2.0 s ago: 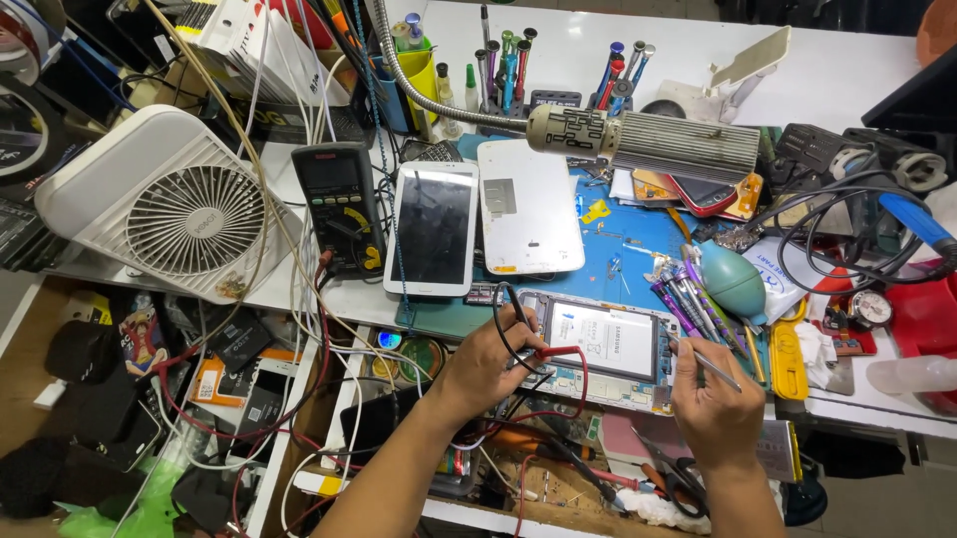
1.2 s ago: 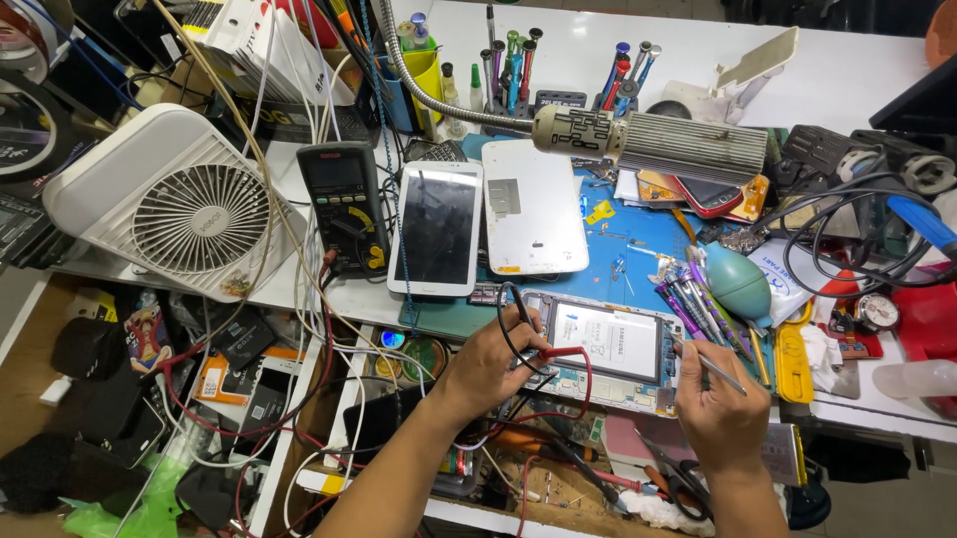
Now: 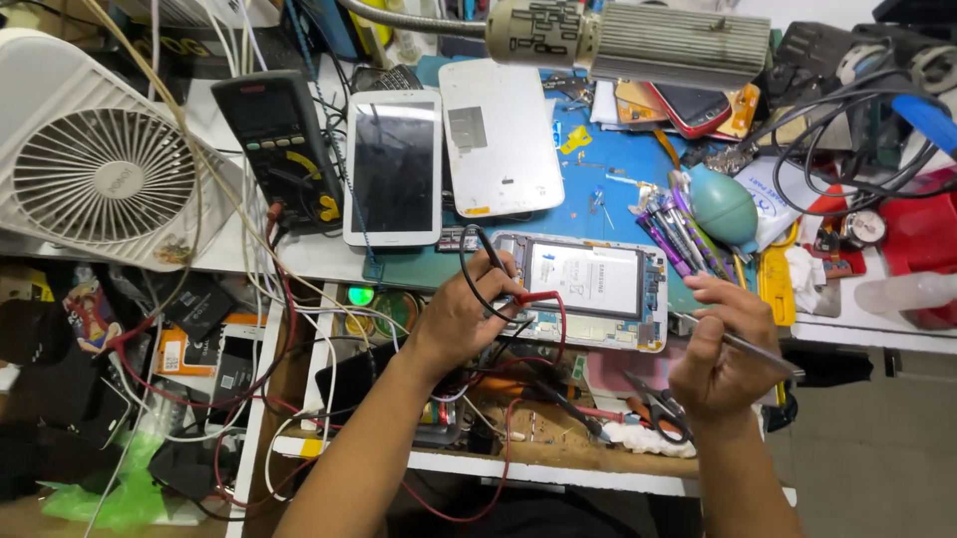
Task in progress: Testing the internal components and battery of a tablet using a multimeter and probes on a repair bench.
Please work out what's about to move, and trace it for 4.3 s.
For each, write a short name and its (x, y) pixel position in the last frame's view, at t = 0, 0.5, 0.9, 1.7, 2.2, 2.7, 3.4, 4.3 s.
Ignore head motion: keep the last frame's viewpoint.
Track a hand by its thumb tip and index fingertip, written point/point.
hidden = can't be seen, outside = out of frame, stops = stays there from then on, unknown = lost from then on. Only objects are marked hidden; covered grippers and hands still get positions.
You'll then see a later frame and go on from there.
metal tweezers: (743, 347) (584, 320) (603, 315) (590, 350) (580, 365) (578, 369) (777, 287) (731, 291)
red multimeter probe: (535, 296) (538, 304) (546, 302) (541, 314) (533, 317) stops
right hand: (707, 315)/(694, 311) (534, 308)/(532, 289) (561, 301)/(556, 297) (547, 319)/(546, 314) (542, 331)/(541, 320) (569, 343)/(567, 313) (723, 269)/(747, 274) (685, 267)/(698, 277)

